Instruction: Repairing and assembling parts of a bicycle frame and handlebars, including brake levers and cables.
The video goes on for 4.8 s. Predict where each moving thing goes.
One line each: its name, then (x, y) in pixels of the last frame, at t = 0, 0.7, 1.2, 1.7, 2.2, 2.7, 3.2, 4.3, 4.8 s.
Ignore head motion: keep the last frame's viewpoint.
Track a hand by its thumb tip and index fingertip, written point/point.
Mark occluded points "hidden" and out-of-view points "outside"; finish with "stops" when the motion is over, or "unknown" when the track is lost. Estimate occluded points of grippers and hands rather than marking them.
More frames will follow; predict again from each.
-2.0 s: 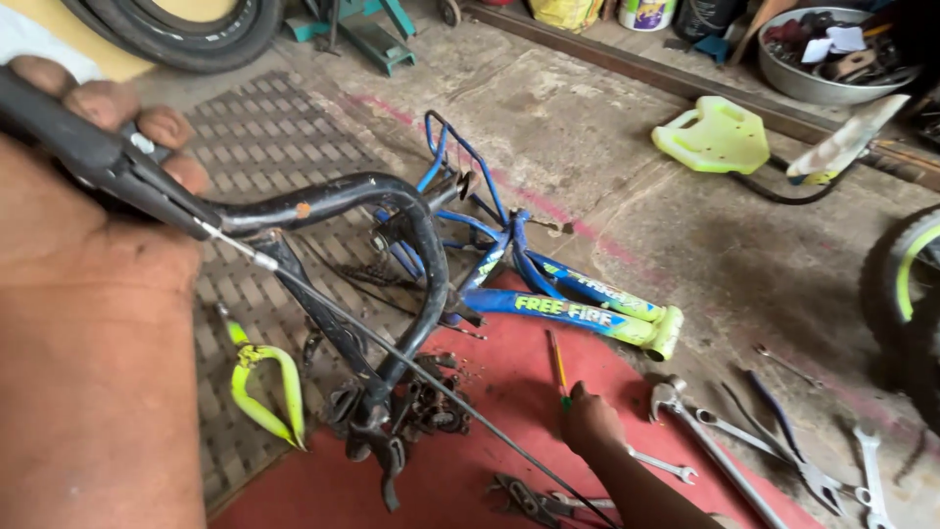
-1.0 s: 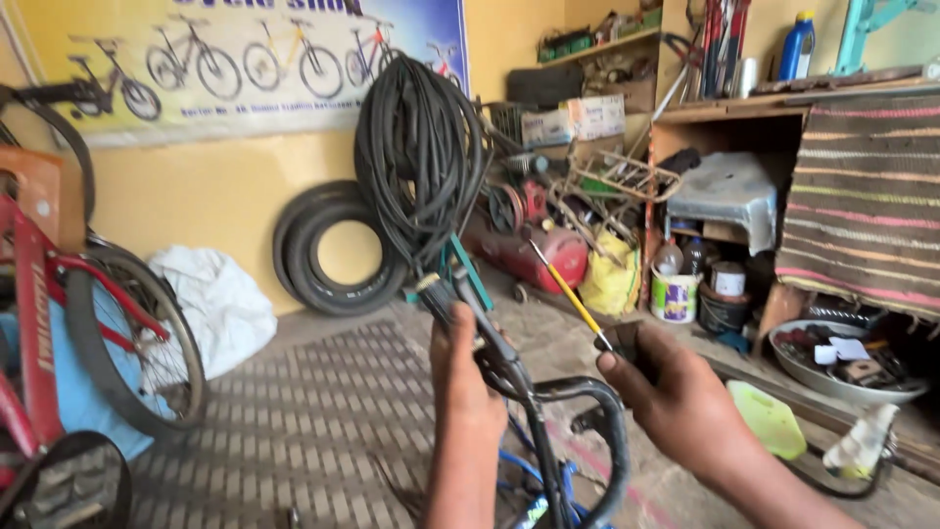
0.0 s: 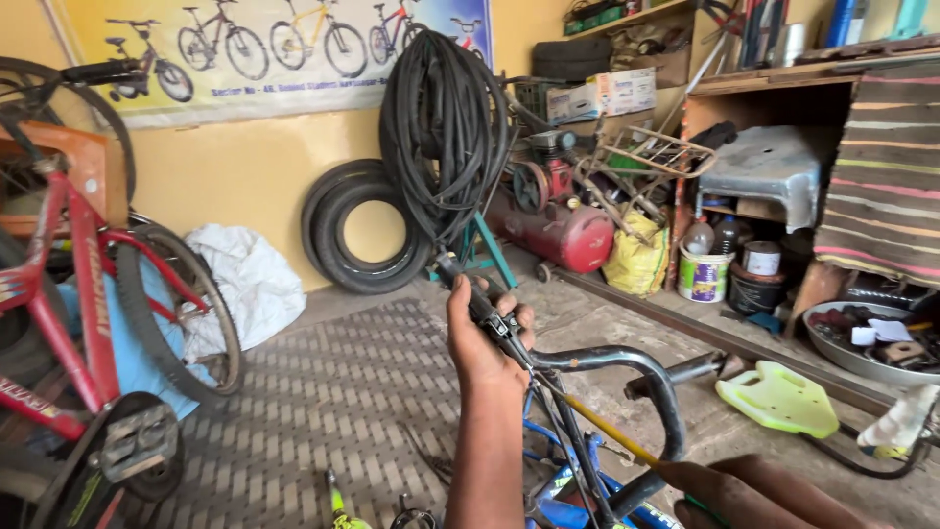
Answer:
black bicycle handlebar with brake lever: (576, 363) (582, 365) (571, 388) (568, 376) (565, 377) (551, 390) (557, 387) (583, 360) (583, 362)
yellow screwdriver with green handle: (639, 453) (638, 428) (626, 373) (616, 388) (594, 387) (576, 331) (602, 442) (650, 322) (634, 443)
black brake cable: (580, 478) (583, 474) (574, 488) (575, 478) (564, 475) (550, 475) (554, 484) (584, 475) (585, 501)
left hand: (458, 279)/(482, 289) (466, 275)/(485, 289) (487, 278)/(493, 277) (466, 280)/(477, 287) (459, 282)/(472, 293) (483, 280)/(490, 280) (475, 278)/(487, 285) (489, 288)/(512, 312) (494, 288)/(512, 309)
right hand: (683, 500)/(664, 460) (674, 472)/(659, 436) (679, 400)/(643, 379) (695, 443)/(634, 396) (663, 426)/(617, 399) (608, 329)/(584, 324) (640, 511)/(633, 458) (626, 365)/(640, 333) (657, 500)/(659, 445)

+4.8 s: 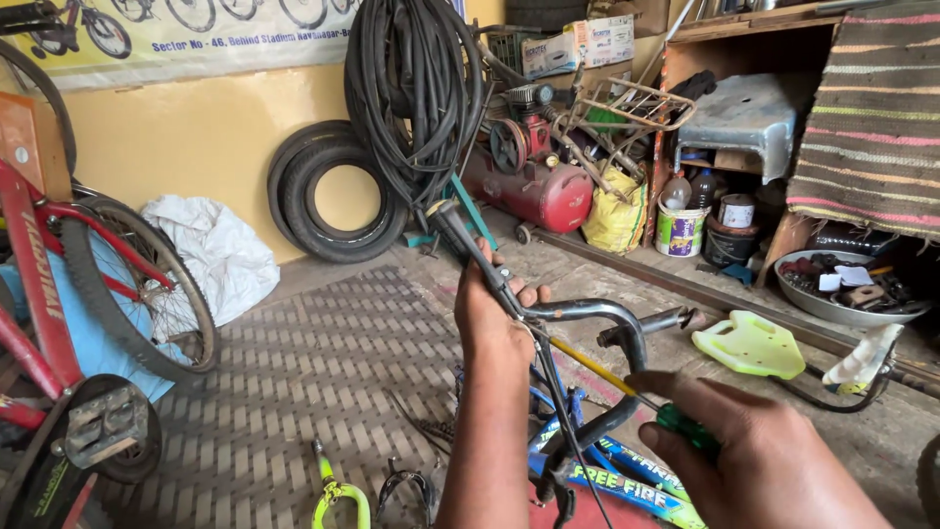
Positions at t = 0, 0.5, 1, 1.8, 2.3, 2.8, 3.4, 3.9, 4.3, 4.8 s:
black bicycle handlebar with brake lever: (570, 313) (572, 315) (564, 330) (552, 337) (546, 330) (555, 325) (561, 333) (557, 337) (568, 344) (594, 335)
yellow screwdriver with green handle: (624, 388) (601, 371) (597, 322) (577, 321) (620, 413) (586, 347) (586, 341) (628, 294) (642, 288) (650, 239)
black brake cable: (577, 448) (580, 443) (573, 442) (565, 434) (552, 428) (550, 418) (578, 429) (626, 417) (691, 430) (723, 395)
left hand: (476, 243)/(496, 265) (475, 246)/(495, 261) (483, 246)/(498, 254) (477, 242)/(489, 254) (469, 247)/(483, 257) (463, 241)/(498, 266) (489, 241)/(512, 273) (510, 244)/(526, 256) (526, 242)/(532, 259) (557, 256)/(553, 261)
right hand: (648, 441)/(649, 388) (641, 427)/(617, 374) (637, 340)/(612, 327) (632, 348)/(601, 329) (655, 459)/(665, 433) (545, 367)/(539, 356) (546, 367)/(535, 359) (586, 324)/(579, 332) (607, 312)/(606, 304) (625, 272)/(620, 258)

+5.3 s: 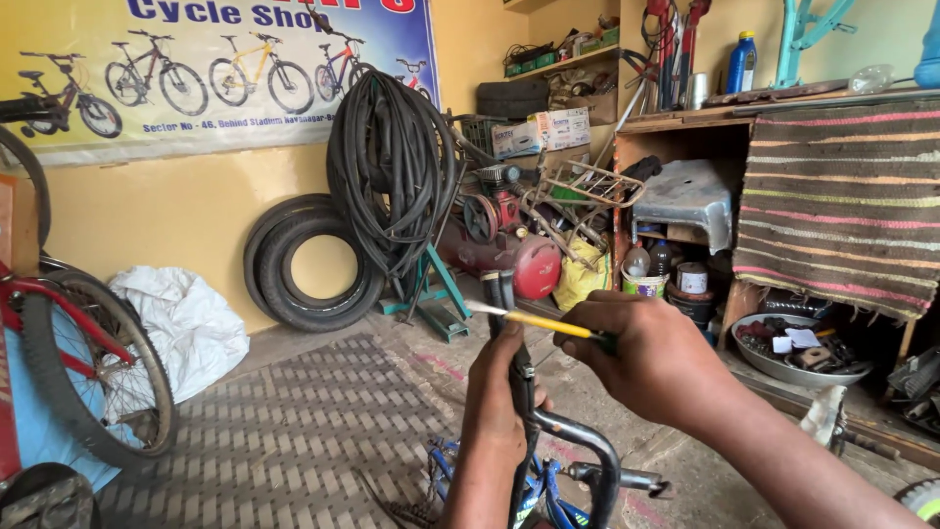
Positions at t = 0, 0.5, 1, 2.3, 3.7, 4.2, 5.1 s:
black bicycle handlebar with brake lever: (561, 428) (556, 437) (555, 425) (561, 445) (570, 438) (565, 432) (578, 436)
yellow screwdriver with green handle: (566, 328) (558, 362) (598, 386) (590, 312) (597, 394) (598, 380) (558, 368)
black brake cable: hidden hidden hidden (709, 471) hidden hidden (597, 481)
left hand: (508, 325)/(522, 343) (505, 326)/(519, 341) (501, 325)/(515, 341) (533, 342)/(538, 363) (540, 340)/(542, 344) (524, 332)/(530, 346) (509, 339)/(532, 350)
right hand: (569, 349)/(565, 332) (578, 361)/(548, 340) (574, 386)/(576, 368) (583, 330)/(592, 315) (607, 361)/(604, 352) (588, 379)/(594, 371) (574, 389)/(560, 369)

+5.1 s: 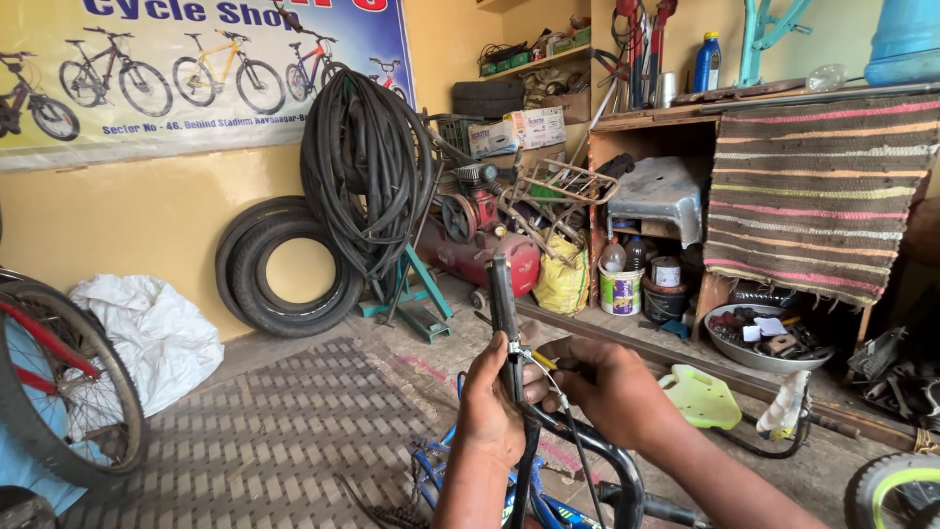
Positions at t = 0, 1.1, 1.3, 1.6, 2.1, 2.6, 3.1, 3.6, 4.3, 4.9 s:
black bicycle handlebar with brake lever: (566, 428) (566, 434) (568, 433) (566, 433) (568, 433) (547, 424) (542, 414) (553, 416) (544, 418) (538, 419)
yellow screwdriver with green handle: (545, 361) (567, 379) (567, 379) (561, 374) (566, 378) (563, 372) (561, 366) (549, 369) (540, 381) (525, 375)
black brake cable: (585, 470) hidden hidden (653, 492) (689, 460) (734, 420) (727, 502) (809, 380) (817, 333) (681, 402)
left hand: (497, 334)/(519, 345) (518, 340)/(541, 337) (516, 340)/(542, 336) (516, 342)/(542, 332) (518, 340)/(544, 331) (533, 334)/(534, 346) (521, 335)/(526, 339) (527, 328)/(527, 335) (520, 327)/(511, 341) (466, 324)/(495, 340)
right hand: (561, 382)/(547, 363) (577, 342)/(574, 334) (569, 349)/(579, 353) (573, 353)/(563, 371) (574, 351)/(573, 340) (574, 405)/(561, 373) (567, 381)/(579, 377) (584, 394)/(577, 375) (606, 326)/(618, 323) (686, 330)/(680, 330)

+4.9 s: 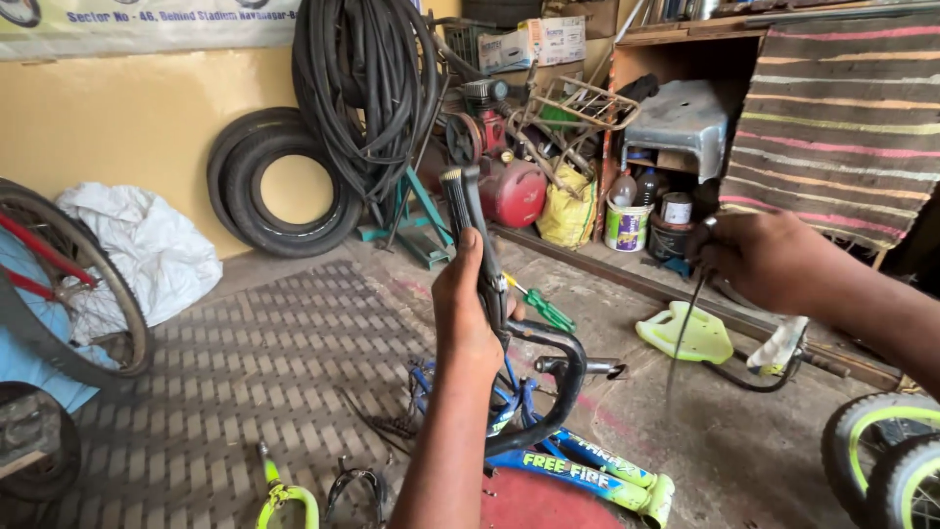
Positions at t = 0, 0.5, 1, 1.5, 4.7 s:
black bicycle handlebar with brake lever: (536, 336) (542, 383) (525, 392) (490, 357) outside
yellow screwdriver with green handle: (526, 292) (556, 334) (611, 341) (596, 384) hidden
black brake cable: (681, 331) (596, 428) hidden hidden outside
left hand: (468, 236)/(496, 256) (494, 260)/(549, 291) (491, 257)/(542, 278) (423, 238)/(475, 246) (462, 439)/(445, 428)
right hand: (697, 258)/(690, 259) (588, 331)/(585, 328) (601, 375)/(604, 367) (573, 440)/(585, 423) unknown

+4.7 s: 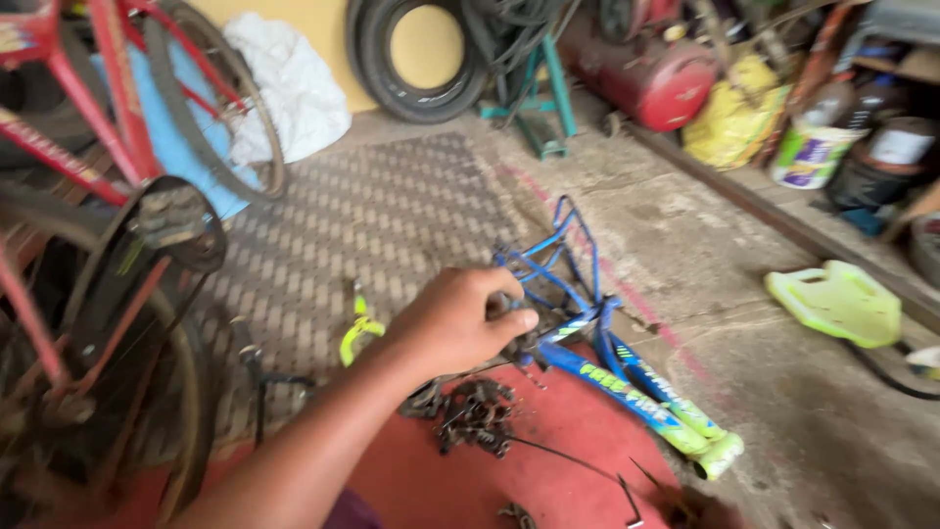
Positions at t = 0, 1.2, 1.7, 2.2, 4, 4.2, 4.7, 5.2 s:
black brake cable: (558, 453) hidden hidden (725, 132) (505, 91) (501, 154) (658, 205) (678, 211)
left hand: (529, 319)/(514, 305) outside outside (624, 165)/(620, 160) (449, 158)/(448, 159) (511, 179)/(515, 198) (602, 222)/(602, 214) (619, 219)/(616, 224)

